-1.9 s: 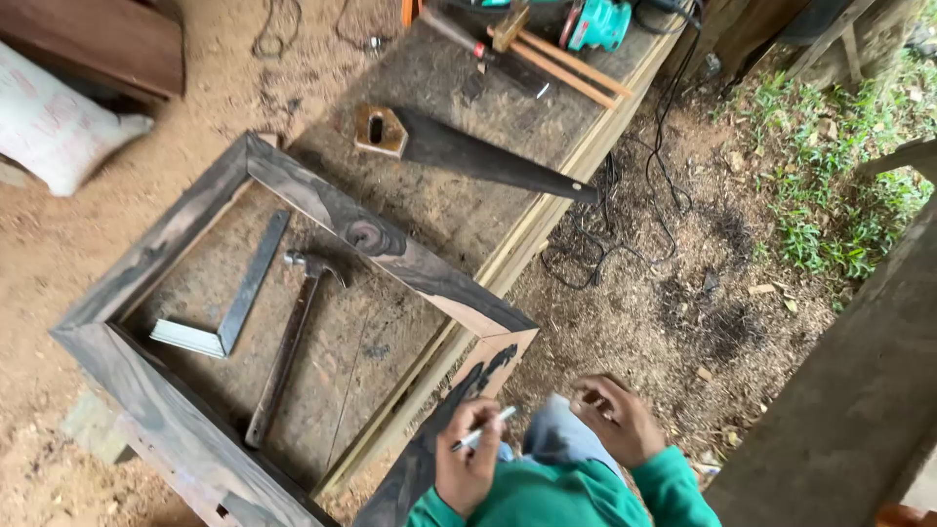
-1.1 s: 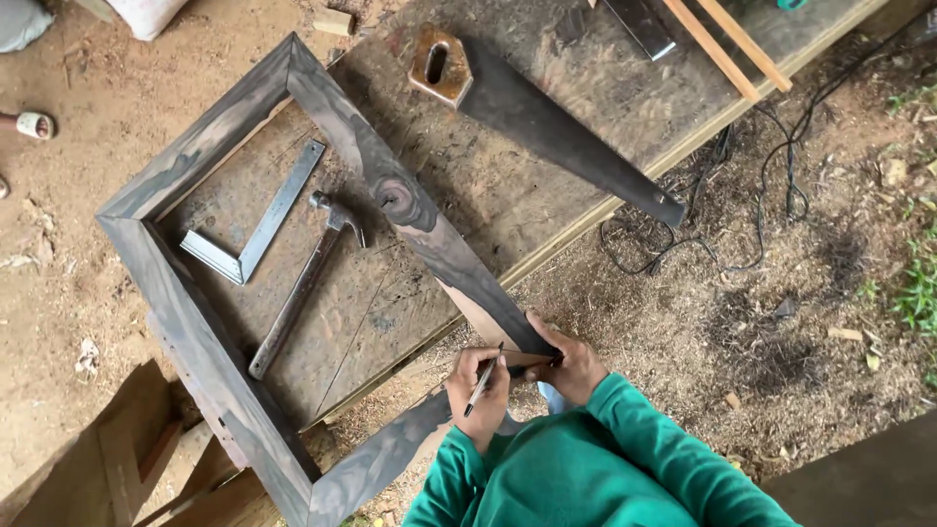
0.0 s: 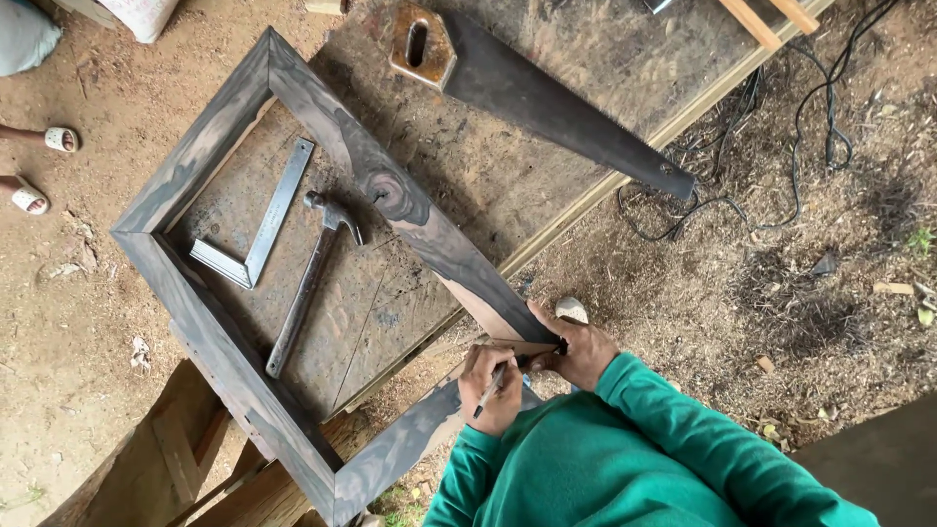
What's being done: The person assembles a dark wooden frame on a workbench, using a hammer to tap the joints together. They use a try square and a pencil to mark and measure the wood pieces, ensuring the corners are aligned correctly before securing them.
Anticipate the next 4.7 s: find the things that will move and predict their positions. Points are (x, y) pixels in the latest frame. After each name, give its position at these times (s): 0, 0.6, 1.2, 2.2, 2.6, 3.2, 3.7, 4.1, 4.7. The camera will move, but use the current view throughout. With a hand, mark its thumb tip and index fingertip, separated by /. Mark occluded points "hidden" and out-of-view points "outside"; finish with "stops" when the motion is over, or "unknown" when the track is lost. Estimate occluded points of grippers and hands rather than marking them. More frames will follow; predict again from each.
white pen: (489, 391) (443, 392) outside outside outside (307, 511) (235, 421) (174, 320) (158, 261)
left hand: (510, 363)/(506, 355) (473, 370)/(471, 365) (343, 504)/(334, 504) (332, 494)/(329, 497) (342, 493)/(337, 497) (303, 474)/(301, 475) (239, 385)/(234, 384) (179, 296)/(172, 296) (168, 239)/(166, 236)
right hand: (534, 370)/(529, 302) (526, 365)/(528, 298) (567, 329)/(566, 272) (544, 318)/(571, 262) (542, 322)/(569, 259) (543, 331)/(571, 265) (411, 278)/(405, 219) (383, 218)/(384, 168) (383, 217)/(387, 163)

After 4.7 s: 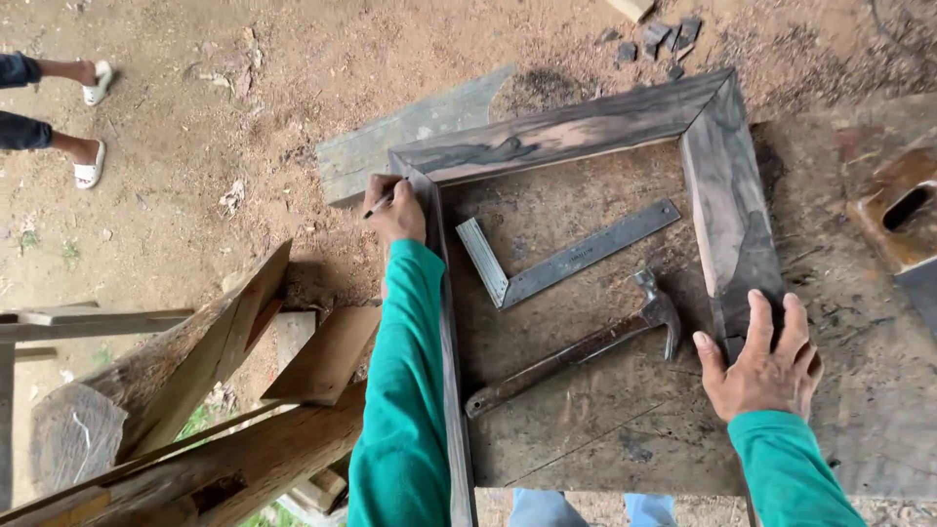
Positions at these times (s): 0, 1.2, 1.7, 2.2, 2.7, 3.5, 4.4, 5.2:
white pen: (379, 203) (398, 185) (400, 219) (530, 511) outside (639, 94) (686, 94) (753, 141)
left hand: (401, 186)/(402, 182) (411, 169)/(412, 168) (411, 199)/(412, 201) (537, 430)/(544, 401) (527, 472)/(526, 454) (609, 109)/(611, 109) (626, 114)/(629, 115) (621, 152)/(627, 133)
right hand: (699, 339)/(759, 293) (701, 343)/(763, 295) (699, 343)/(762, 296) (697, 331)/(757, 285) (673, 325)/(737, 272) (661, 320)/(700, 274) (650, 323)/(693, 271) (663, 324)/(708, 267)

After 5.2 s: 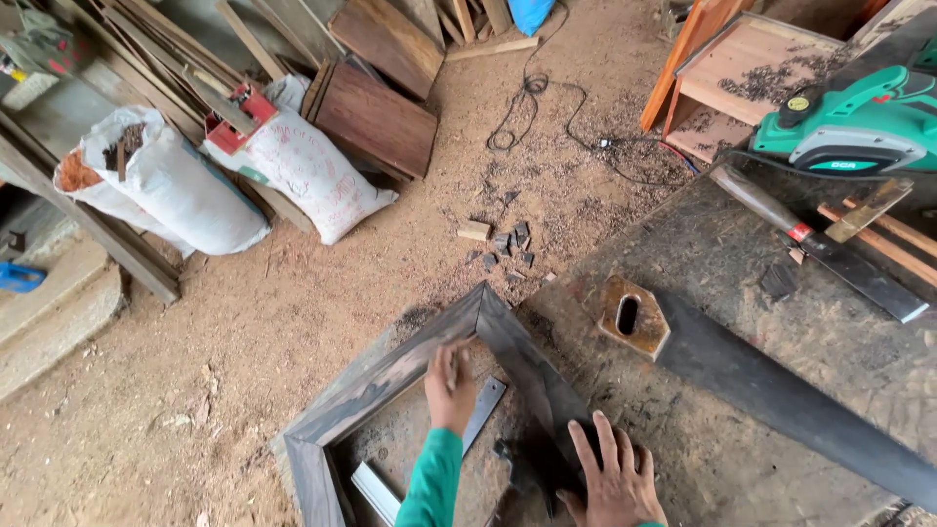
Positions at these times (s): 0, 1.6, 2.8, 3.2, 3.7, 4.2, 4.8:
white pen: (449, 370) (420, 514) stops
claw hammer: (512, 490) (512, 490) outside outside outside outside outside
dark wooden frame side piece: (577, 432) (577, 432) (577, 432) (577, 432) (577, 432) (605, 459) (609, 458)
right hand: (562, 493)/(576, 422) outside outside outside outside outside outside

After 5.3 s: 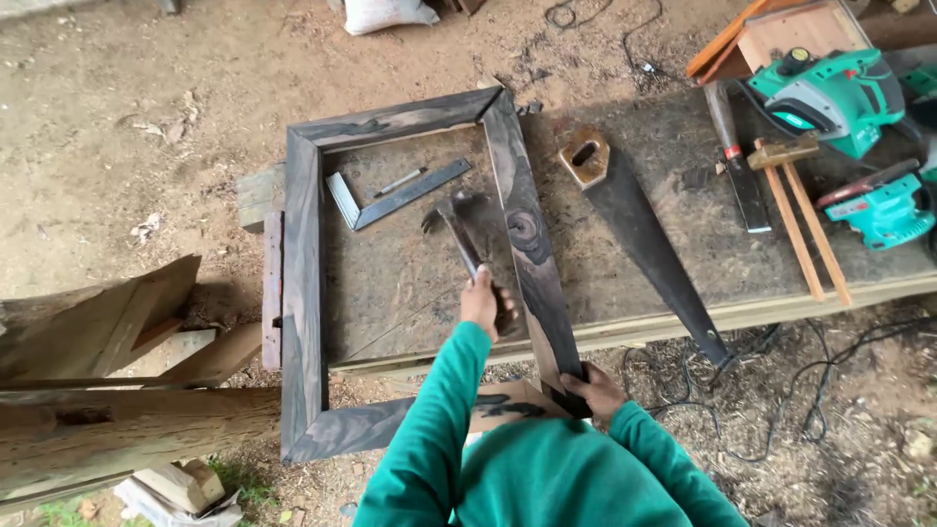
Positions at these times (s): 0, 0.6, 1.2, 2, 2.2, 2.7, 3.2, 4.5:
claw hammer: (471, 261) (477, 265) (479, 266) (508, 302) (515, 319) (504, 338) (410, 284) (451, 283)
dark wooden frame side piece: (530, 246) (532, 245) (539, 250) (555, 246) (555, 243) (569, 233) (537, 239) (564, 221)
hand saw with wooden handle: (634, 231) (634, 231) (634, 231) (634, 231) (634, 231) (634, 231) (617, 220) (687, 218)
left hand: (484, 271)/(491, 287) (490, 280)/(495, 296) (490, 276)/(496, 294) (514, 313)/(521, 335) (519, 332)/(525, 356) (495, 352)/(499, 378) (403, 328)/(381, 320) (617, 365)/(574, 337)
right hand: (563, 379)/(563, 376) (566, 377)/(562, 371) (570, 375)/(569, 370) (578, 368)/(571, 363) (578, 365)/(572, 362) (600, 353)/(596, 352) (660, 325)/(676, 325) (765, 384)/(774, 381)

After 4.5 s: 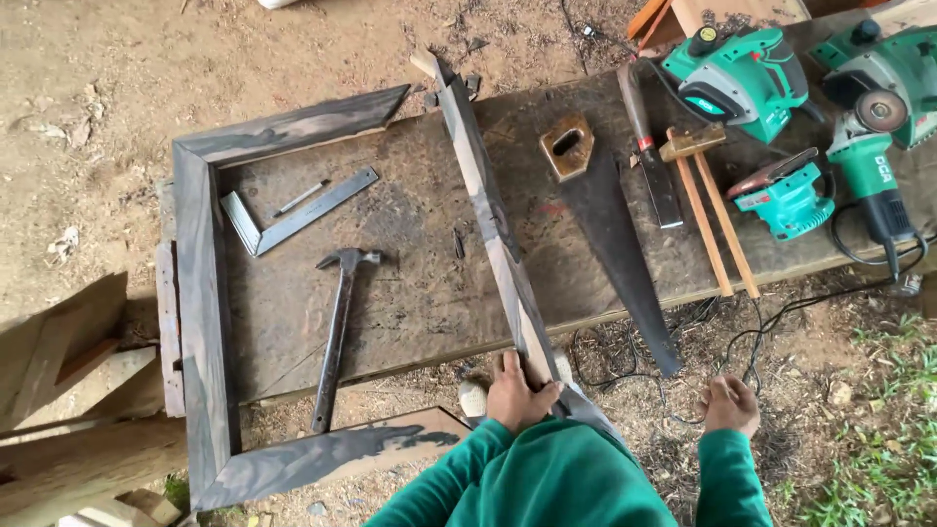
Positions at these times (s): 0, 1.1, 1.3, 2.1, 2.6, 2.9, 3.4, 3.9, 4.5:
metal try square: (300, 218) (300, 218) (300, 218) (300, 218) (300, 218) (300, 218) (320, 220) (479, 320) (541, 352)
dark wooden frame side piece: (495, 234) (514, 232) (512, 223) stops
wooden marking gauge with two rods: (707, 193) (719, 226) (654, 303) (598, 363) (672, 334) (741, 329) (719, 368) (755, 353) (797, 366)
left hand: (556, 387)/(513, 359) (552, 346)/(531, 328) (536, 319)/(585, 307) (498, 352)/(561, 342) (572, 333)/(625, 343) (411, 270)/(400, 255) (315, 243)/(304, 220) (449, 338)/(452, 298) (495, 380)/(500, 333)
right hand: (715, 377)/(724, 372) (687, 311)/(725, 289) (654, 369)/(678, 330) (639, 389)/(647, 344) (678, 372)/(621, 344) (750, 350)/(707, 300) (643, 396)/(637, 375) (663, 362)/(647, 348) (672, 373)/(651, 352)

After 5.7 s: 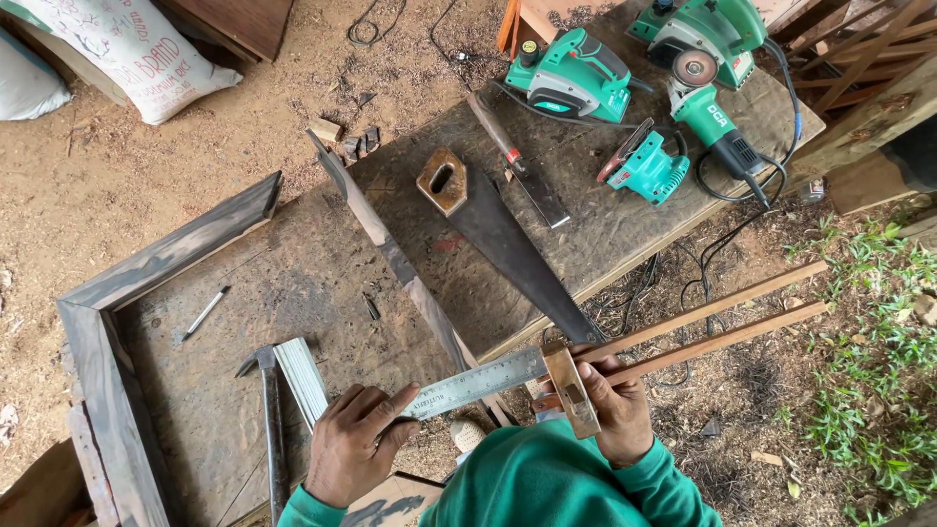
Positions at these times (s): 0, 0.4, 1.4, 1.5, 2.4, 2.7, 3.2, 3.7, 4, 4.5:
metal try square: (436, 398) (439, 398) (410, 393) (355, 373) (254, 393) (239, 414) stops
wooden marking gauge with two rods: (647, 353) (651, 357) (650, 358) (635, 357) (620, 346) (603, 348) (574, 345) (536, 343) (482, 368) (378, 434)
left hand: (417, 433)/(413, 389) (419, 432)/(416, 388) (408, 419)/(400, 380) (377, 403)/(357, 372) (303, 395)/(286, 390) (489, 427)/(493, 375) (506, 433)/(509, 385) (536, 459)/(500, 372) (507, 464)/(479, 362) (358, 502)/(367, 421)
right hand: (588, 370)/(568, 355) (591, 372)/(570, 356) (588, 375)/(572, 360) (584, 373)/(572, 358) (569, 366)/(552, 355) (566, 358)/(541, 357) (561, 365)/(519, 363) (545, 352)/(509, 341) (491, 376)/(493, 382) (501, 339)/(493, 344)

